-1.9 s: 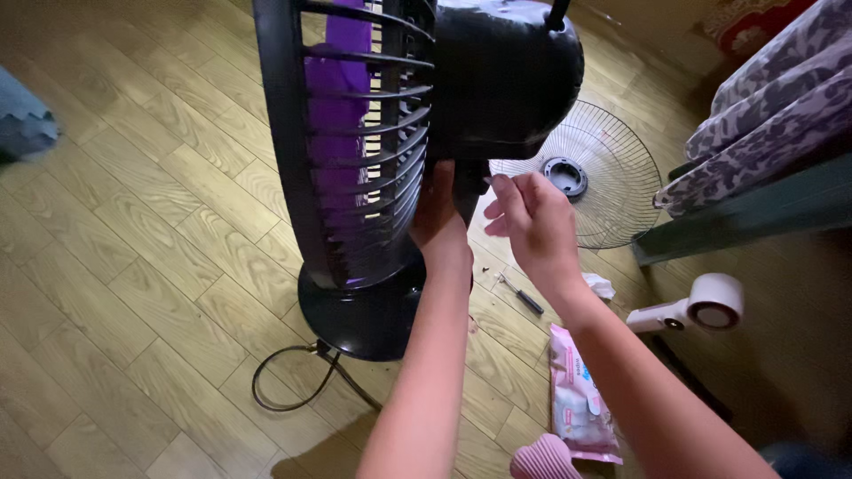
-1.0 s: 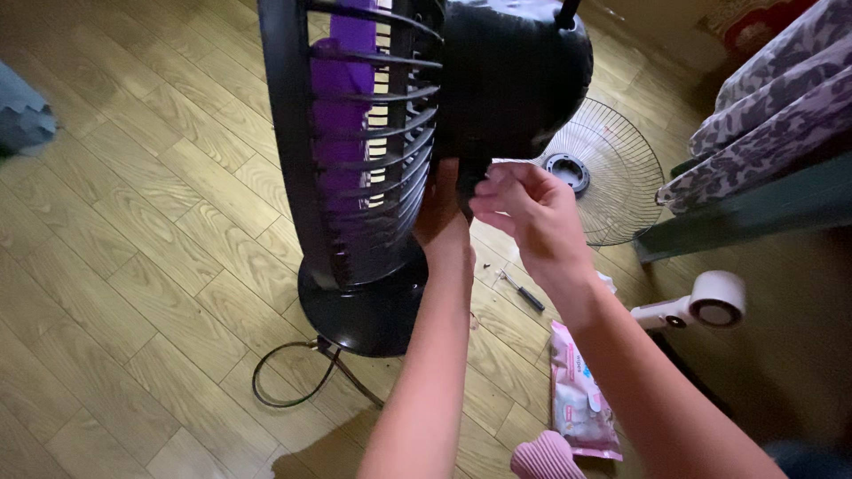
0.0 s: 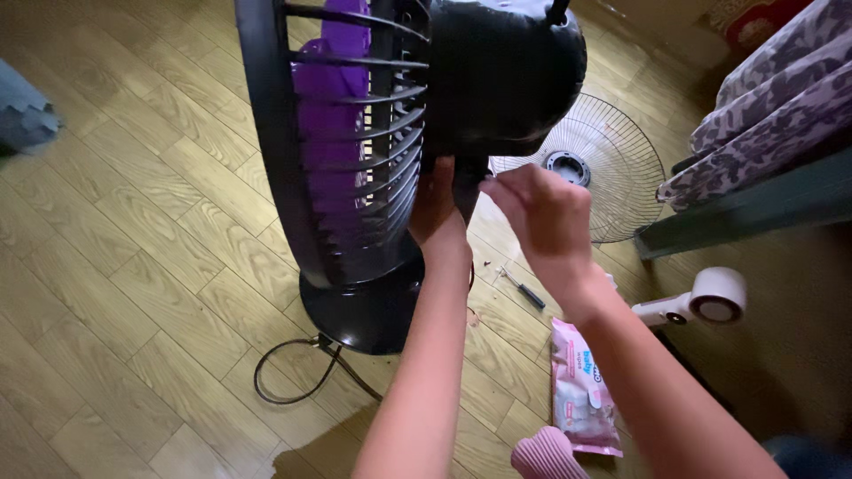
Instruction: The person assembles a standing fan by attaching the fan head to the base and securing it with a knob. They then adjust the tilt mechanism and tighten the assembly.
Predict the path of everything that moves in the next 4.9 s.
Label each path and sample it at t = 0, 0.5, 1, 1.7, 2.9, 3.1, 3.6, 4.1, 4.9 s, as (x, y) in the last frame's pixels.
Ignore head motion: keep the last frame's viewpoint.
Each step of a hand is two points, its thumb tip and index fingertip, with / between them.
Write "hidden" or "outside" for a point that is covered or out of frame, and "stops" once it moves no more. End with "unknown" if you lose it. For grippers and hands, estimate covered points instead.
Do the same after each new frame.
black fan with purple blades: (397, 166) (400, 169) (395, 170) (402, 166) (400, 167) (411, 207) (412, 271) (416, 316) (414, 305)
silver bolt: (486, 193) (487, 190) (484, 183) (476, 199) hidden hidden hidden hidden (449, 310)
left hand: (447, 156)/(448, 168) (444, 161)/(443, 160) (444, 160)/(428, 156) (448, 163)/(454, 174) (438, 179)/(401, 178) (449, 217)/(424, 249) (432, 281)/(387, 274) (395, 341)/(398, 336) (397, 292)/(395, 286)
right hand: (485, 184)/(503, 183) (503, 164)/(481, 207) (489, 188)/(500, 203) (480, 178)/(469, 210) (469, 179)/(464, 168) (471, 220)/(461, 220) (443, 297)/(443, 301) (435, 326)/(429, 327) (450, 319)/(458, 313)

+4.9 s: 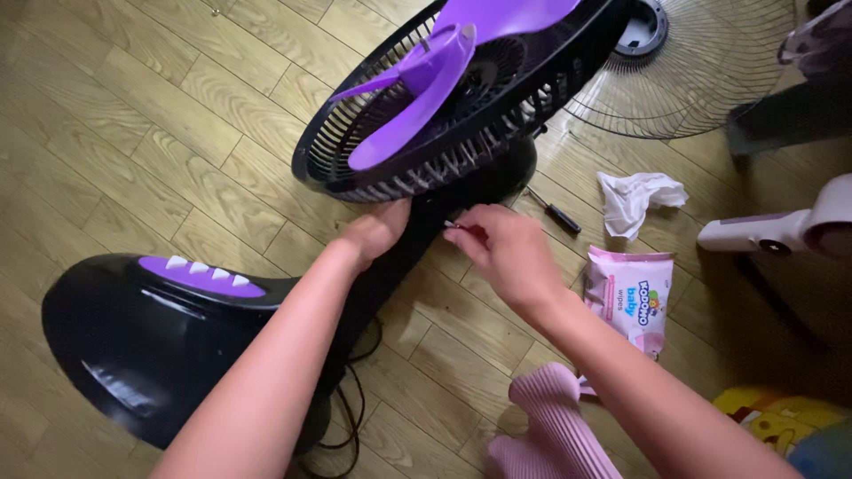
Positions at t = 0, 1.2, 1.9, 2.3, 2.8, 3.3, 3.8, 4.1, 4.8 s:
black fan with purple blades: (423, 206) (404, 231) (408, 233) (412, 236) (410, 232) (411, 232) (406, 236) stops
left hand: (400, 193)/(401, 183) (439, 229)/(450, 233) (449, 229)/(465, 224) (447, 228)/(461, 215) (447, 215)/(465, 226) (445, 227)/(467, 233) (443, 218)/(456, 211) (442, 215)/(460, 229) (436, 217)/(452, 217)
right hand: (450, 236)/(462, 226) (429, 219)/(461, 259) (458, 248)/(475, 240) (457, 231)/(470, 249) (466, 251)/(479, 238) (452, 235)/(476, 243) (455, 247)/(466, 250) (451, 242)/(470, 231) (443, 243)/(443, 265)

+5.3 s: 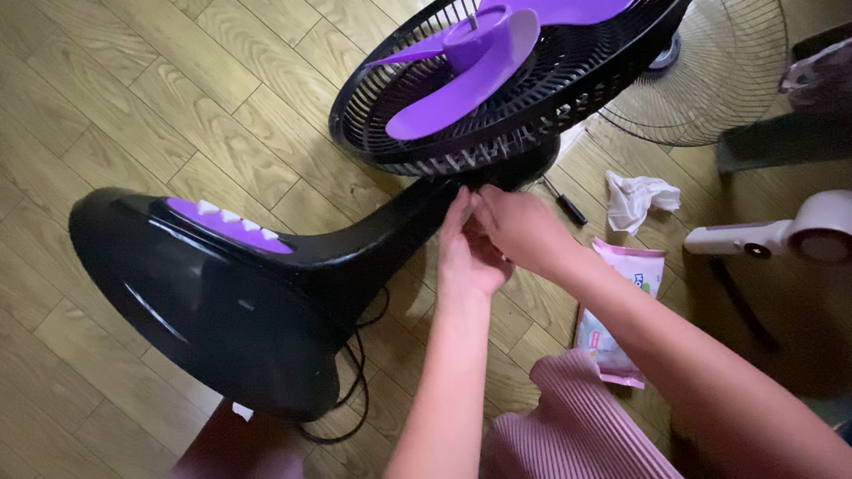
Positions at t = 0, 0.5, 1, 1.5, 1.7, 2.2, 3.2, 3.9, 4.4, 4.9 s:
black fan with purple blades: (426, 202) (427, 202) (427, 199) (425, 200) (425, 200) (424, 200) (429, 189) (435, 186) stops
silver bolt: hidden (478, 202) (475, 201) (471, 200) (470, 200) (468, 198) stops
left hand: (458, 196)/(482, 202) (459, 180)/(479, 197) (464, 192)/(484, 186) (449, 187)/(475, 197) (445, 205)/(477, 205) (443, 213)/(468, 210) (416, 200)/(445, 206) (410, 194)/(447, 201) (411, 196)/(450, 202) (412, 191)/(458, 195)
right hand: (477, 201)/(489, 205) (481, 209)/(483, 197) (475, 182)/(481, 222) (477, 206)/(483, 197) (475, 186)/(493, 201) (470, 201)/(490, 216) (467, 199)/(487, 198) (469, 201)/(487, 206) (469, 201)/(484, 191) (466, 178)/(465, 213)

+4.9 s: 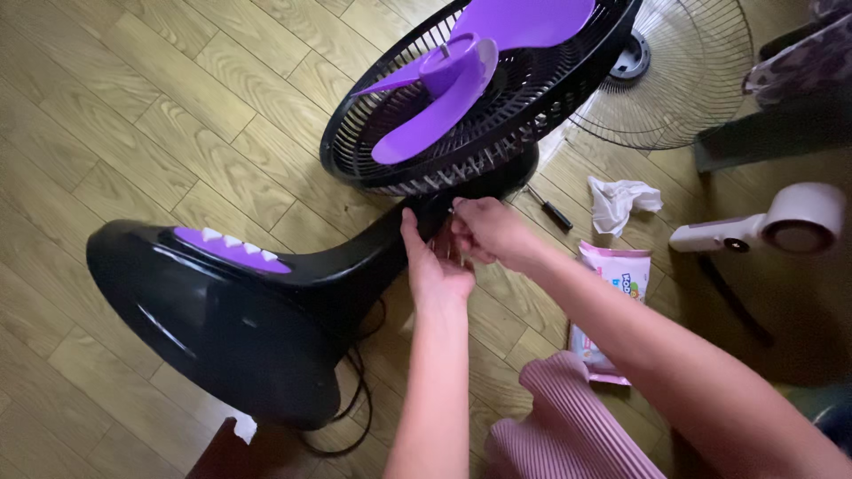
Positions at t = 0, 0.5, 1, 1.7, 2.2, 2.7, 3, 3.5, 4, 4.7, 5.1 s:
left hand: (401, 211)/(446, 212) (400, 216)/(435, 221) (399, 220)/(421, 211) (403, 212)/(436, 211) (405, 217)/(421, 209) (402, 210)/(429, 206) (404, 224)/(418, 216) (405, 212)/(426, 206) stops
right hand: (452, 195)/(453, 229) (456, 208)/(471, 217) (458, 215)/(474, 215) (456, 211)/(460, 229) (455, 201)/(458, 229) (454, 221)/(470, 214) (449, 222)/(470, 204) (452, 230)/(460, 199) (446, 216)/(458, 194) (439, 232)/(458, 239) (454, 247)/(461, 238)

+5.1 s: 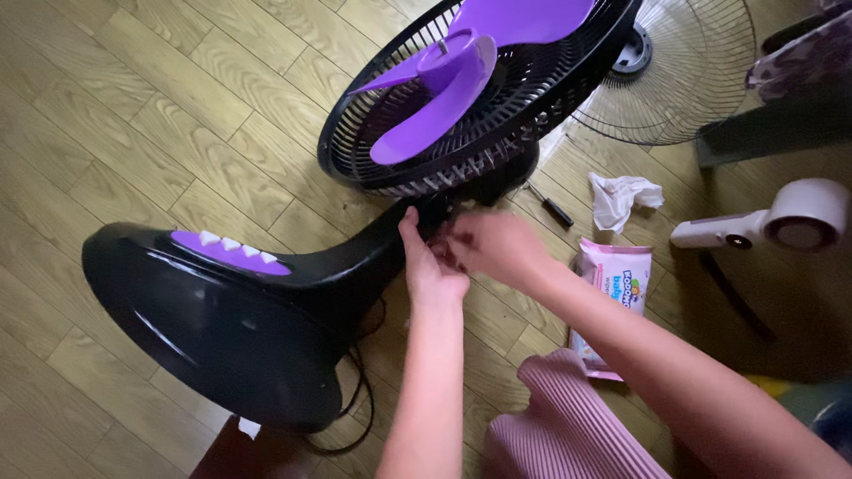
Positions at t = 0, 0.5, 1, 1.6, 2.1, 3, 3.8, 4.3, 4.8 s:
right hand: (454, 247)/(460, 237) (457, 220)/(457, 202) (445, 208)/(463, 217) (438, 214)/(448, 227) (442, 209)/(461, 213) (460, 226)/(469, 209) (452, 228)/(453, 200) (449, 227)/(462, 186) (445, 197)/(454, 230)

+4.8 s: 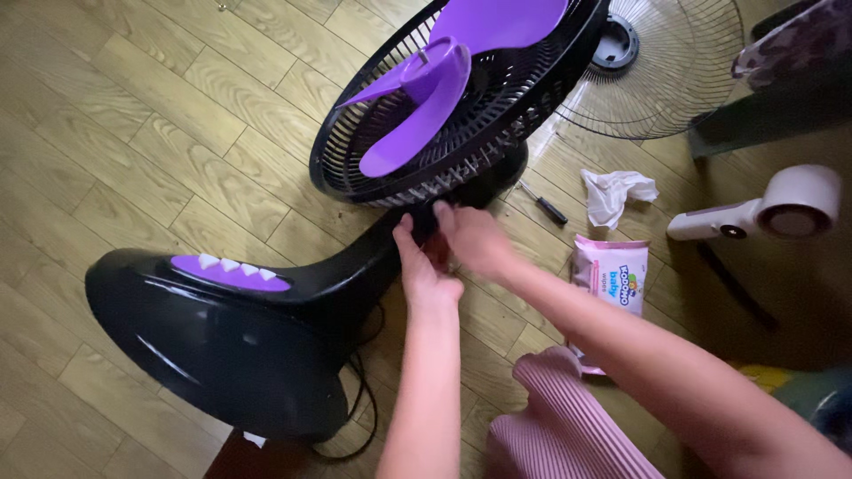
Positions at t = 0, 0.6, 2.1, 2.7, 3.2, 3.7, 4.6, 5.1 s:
black fan with purple blades: (421, 214) (420, 211) (417, 185) (379, 211) (394, 217) (370, 219) (367, 207) (375, 208)
silver bolt: hidden hidden (436, 204) (404, 232) (421, 232) hidden hidden hidden
small dark screw: hidden hidden hidden (516, 164) (525, 136) (378, 200) hidden hidden
left hand: (398, 226)/(414, 214) (402, 219)/(434, 212) (444, 215)/(407, 172) (426, 242)/(382, 203) (433, 249)/(392, 203) (407, 246)/(403, 207) (418, 226)/(402, 180) (425, 227)/(398, 181)
right hand: (437, 202)/(449, 234) (434, 219)/(446, 242) (574, 187)/(574, 185) (517, 169)/(517, 168) (532, 135)/(528, 125) (384, 202)/(385, 184) (359, 209)/(353, 192) (358, 209)/(348, 182)

